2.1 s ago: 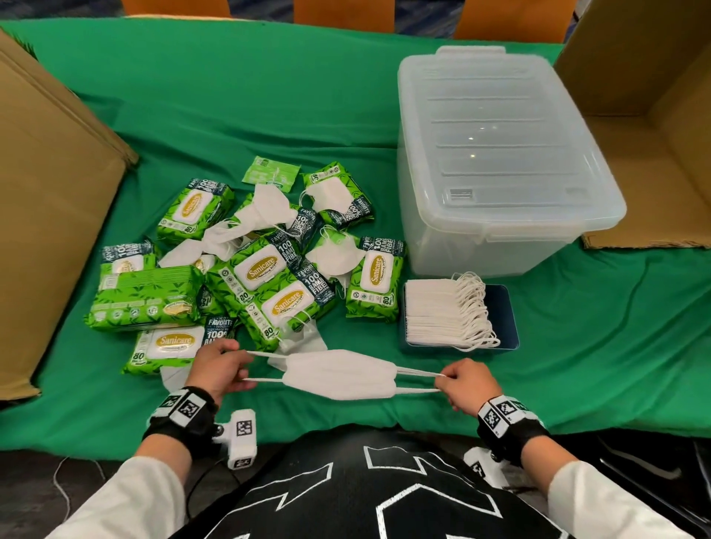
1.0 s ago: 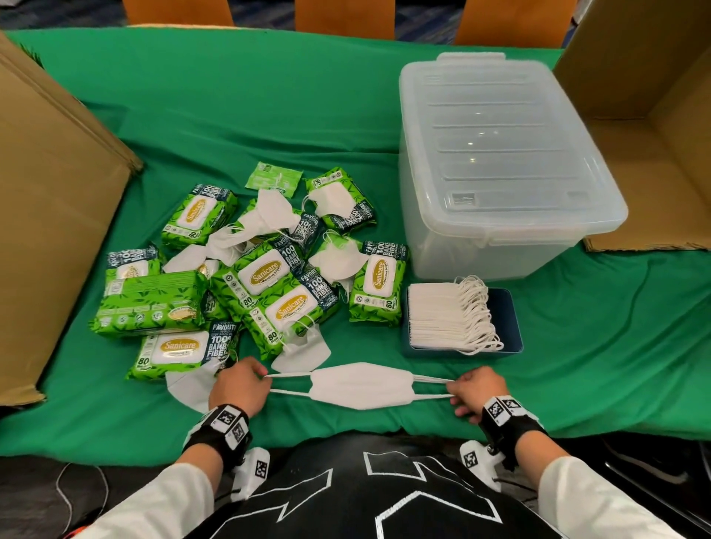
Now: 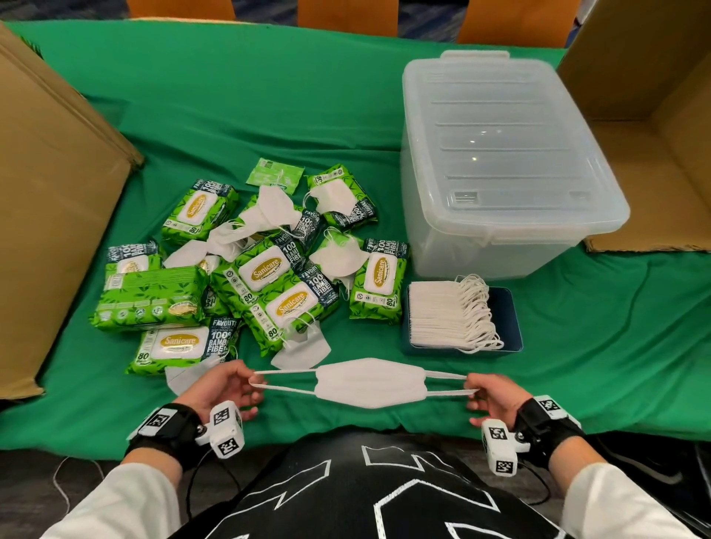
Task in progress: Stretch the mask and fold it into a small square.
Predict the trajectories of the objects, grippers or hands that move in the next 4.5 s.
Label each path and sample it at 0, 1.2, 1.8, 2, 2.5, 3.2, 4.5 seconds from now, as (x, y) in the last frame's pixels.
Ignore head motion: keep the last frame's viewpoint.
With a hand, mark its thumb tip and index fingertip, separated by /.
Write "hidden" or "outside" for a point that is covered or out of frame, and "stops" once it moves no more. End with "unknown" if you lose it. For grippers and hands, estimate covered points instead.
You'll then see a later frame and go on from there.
white face mask: (242, 227) (242, 227) (242, 227) (242, 227) (242, 227) (242, 227) (134, 221)
left hand: (254, 376)/(252, 379) (290, 380)/(283, 382) (290, 378)/(283, 387) (287, 379)/(282, 388) (277, 364)/(274, 366) (206, 295)/(201, 285) (97, 222)/(99, 216)
right hand: (462, 389)/(468, 388) (442, 390)/(454, 397) (445, 385)/(452, 392) (445, 385)/(451, 391) (451, 371)/(462, 378) (346, 323)/(349, 323) (219, 213)/(230, 194)

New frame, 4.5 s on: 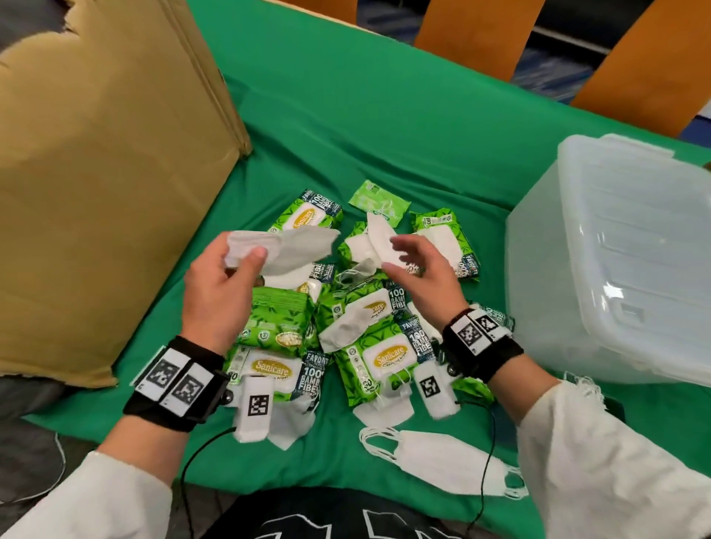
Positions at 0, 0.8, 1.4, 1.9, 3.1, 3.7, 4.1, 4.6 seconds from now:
white face mask bundle: (447, 462) (447, 462) (447, 462) (447, 462) (444, 462) (443, 462) (440, 462) (425, 455)
white face mask: (281, 247) (408, 361) (444, 416) (455, 456) (446, 458) (445, 461) (442, 460) (426, 453)
left hand: (264, 251)/(266, 244) (388, 404)/(382, 392) (389, 412)/(373, 406) (382, 414)/(377, 412) (385, 432)/(366, 436) (372, 444)/(362, 441) (382, 435)/(372, 431) (416, 458)/(410, 432)
right hand: (379, 266)/(387, 243) (402, 369)/(399, 349) (572, 417)/(585, 434) (558, 482)/(560, 486) (522, 478)/(539, 475) (524, 490)/(532, 481) (463, 495)/(467, 431) (450, 484)/(445, 433)

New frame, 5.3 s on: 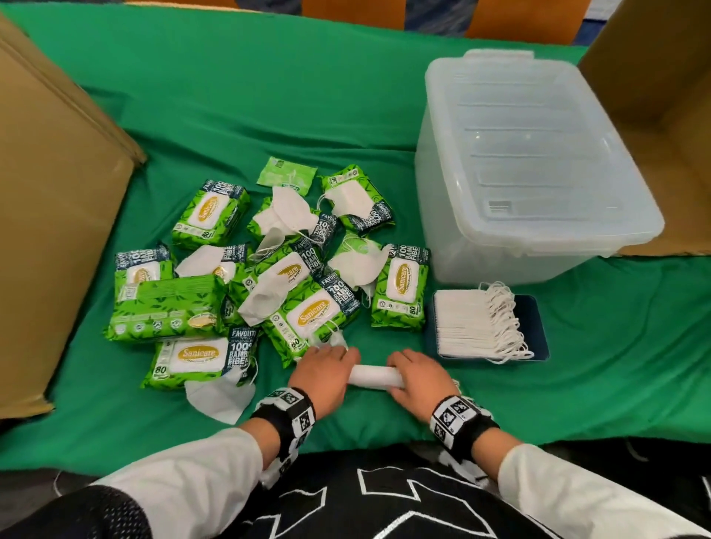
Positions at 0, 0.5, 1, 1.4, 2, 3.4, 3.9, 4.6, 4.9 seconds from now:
white face mask bundle: (375, 377) (378, 379) (378, 374) (347, 377) (341, 367) (362, 339) (369, 336) (379, 327) (382, 328)
left hand: (338, 387)/(347, 365) (362, 393)/(362, 365) (361, 394)/(357, 374) (345, 404)/(350, 379) (350, 388)/(351, 376) (372, 360)/(374, 344) (385, 352)/(385, 339) (395, 340)/(397, 323) (400, 339)/(402, 342)
right hand: (388, 392)/(388, 367) (398, 388)/(391, 369) (387, 387)/(393, 377) (412, 317)/(421, 331) (380, 324)/(375, 293) (394, 278)/(379, 281) (384, 287)/(377, 274) (378, 292)/(364, 288) (382, 293)/(370, 289)

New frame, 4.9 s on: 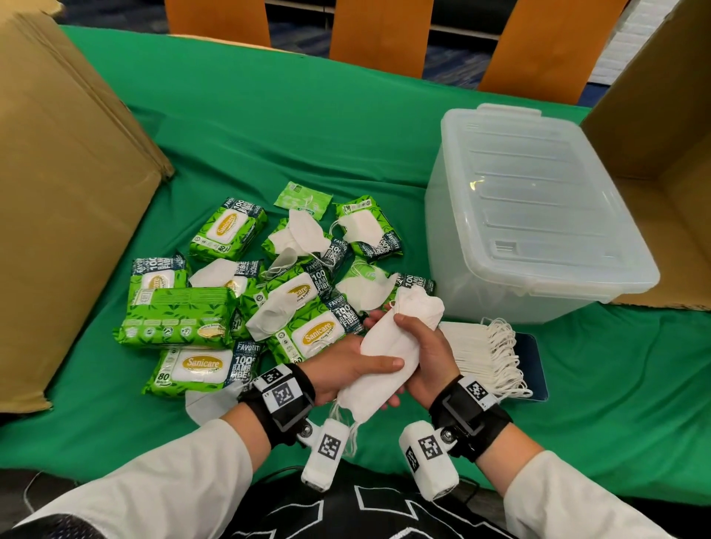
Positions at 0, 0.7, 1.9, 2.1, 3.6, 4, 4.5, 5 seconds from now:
white face mask bundle: (389, 352) (419, 332) (408, 345) (405, 341) (348, 340) (358, 310) (403, 325) (429, 327)
left hand: (405, 364)/(406, 368) (373, 385)/(369, 383) (389, 390)/(382, 381) (384, 390)/(379, 372) (351, 383)/(354, 356) (366, 355)/(368, 344) (407, 368)/(410, 335) (446, 367)/(438, 344)
right hand: (391, 318)/(379, 314) (425, 298)/(422, 290) (408, 319)/(401, 315) (405, 319)/(397, 316) (342, 322)/(345, 314) (351, 367)/(362, 335) (402, 372)/(411, 360) (430, 376)/(438, 350)

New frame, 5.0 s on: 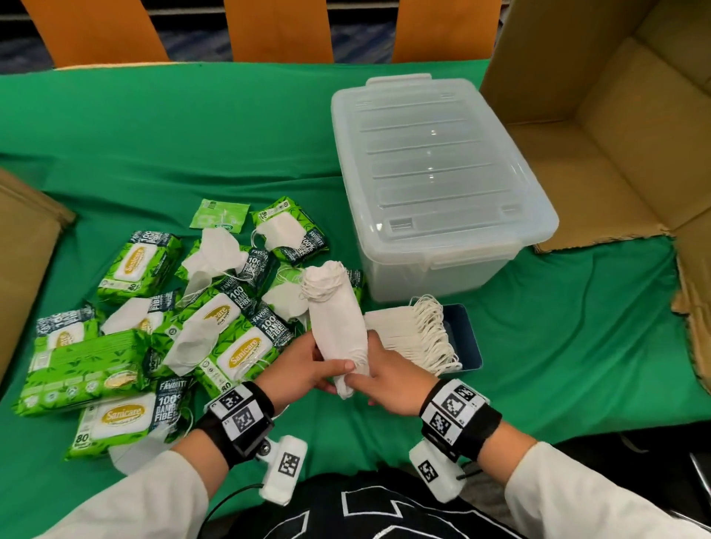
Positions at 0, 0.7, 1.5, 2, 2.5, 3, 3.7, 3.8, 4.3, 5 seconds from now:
white face mask bundle: (338, 325) (350, 341) (332, 396) (338, 370) (339, 369) (356, 345) (351, 349) (349, 352) (343, 364) (337, 349)
left hand: (355, 364)/(352, 340) (361, 362)/(364, 345) (349, 399)/(341, 352) (353, 362)/(345, 332) (358, 369)/(359, 341) (332, 407)/(335, 350) (348, 368)/(350, 340) (348, 376)/(353, 346) (344, 402)/(352, 375) (348, 376)/(350, 340)
right hand: (345, 375)/(355, 345) (347, 385)/(343, 268) (335, 431)/(313, 322) (341, 315)/(331, 326) (321, 341)/(316, 339) (351, 319)/(347, 324) (341, 326)/(340, 320) (338, 328)/(337, 321) (344, 319)/(348, 291) (344, 341)/(337, 305)

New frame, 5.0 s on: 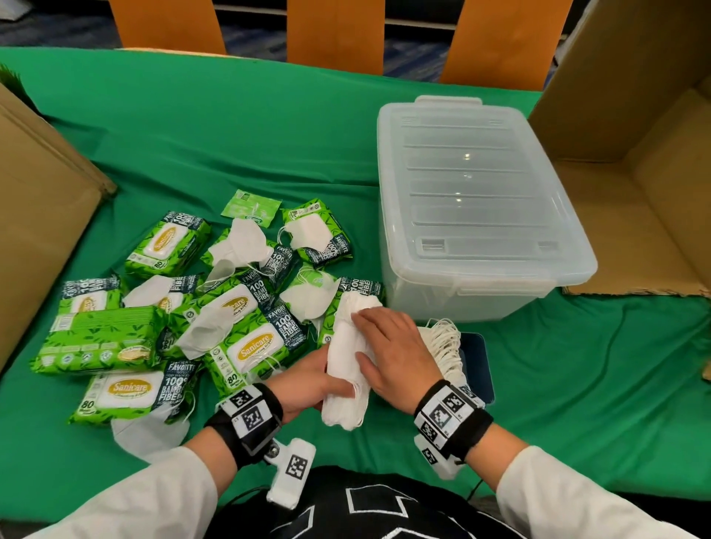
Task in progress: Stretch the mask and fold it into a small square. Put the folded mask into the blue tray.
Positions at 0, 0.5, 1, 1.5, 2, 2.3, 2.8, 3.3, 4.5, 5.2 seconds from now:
white face mask bundle: (349, 360) (340, 342) (331, 333) (354, 302) (386, 296) (403, 298) (427, 318) (437, 332) (445, 344) (435, 342)
blue tray with stacked masks: (447, 356) (447, 356) (447, 356) (447, 356) (431, 364) (433, 364) (434, 372) (427, 380) (416, 394) (416, 394)
left hand: (356, 389)/(363, 353) (344, 379)/(344, 345) (342, 369)/(340, 334) (368, 339)/(355, 303) (383, 331)/(378, 297) (397, 330)/(394, 296) (402, 340)/(410, 311) (393, 342)/(405, 326) (430, 354)/(418, 344) (429, 349)/(412, 338)
right hand: (358, 353)/(356, 315) (384, 346)/(381, 320) (401, 415)/(404, 331) (410, 417)/(412, 331) (409, 412)/(401, 338) (412, 409)/(396, 346) (413, 416)/(397, 353) (419, 347)/(418, 348) (415, 343)/(419, 355) (429, 346)/(430, 321)

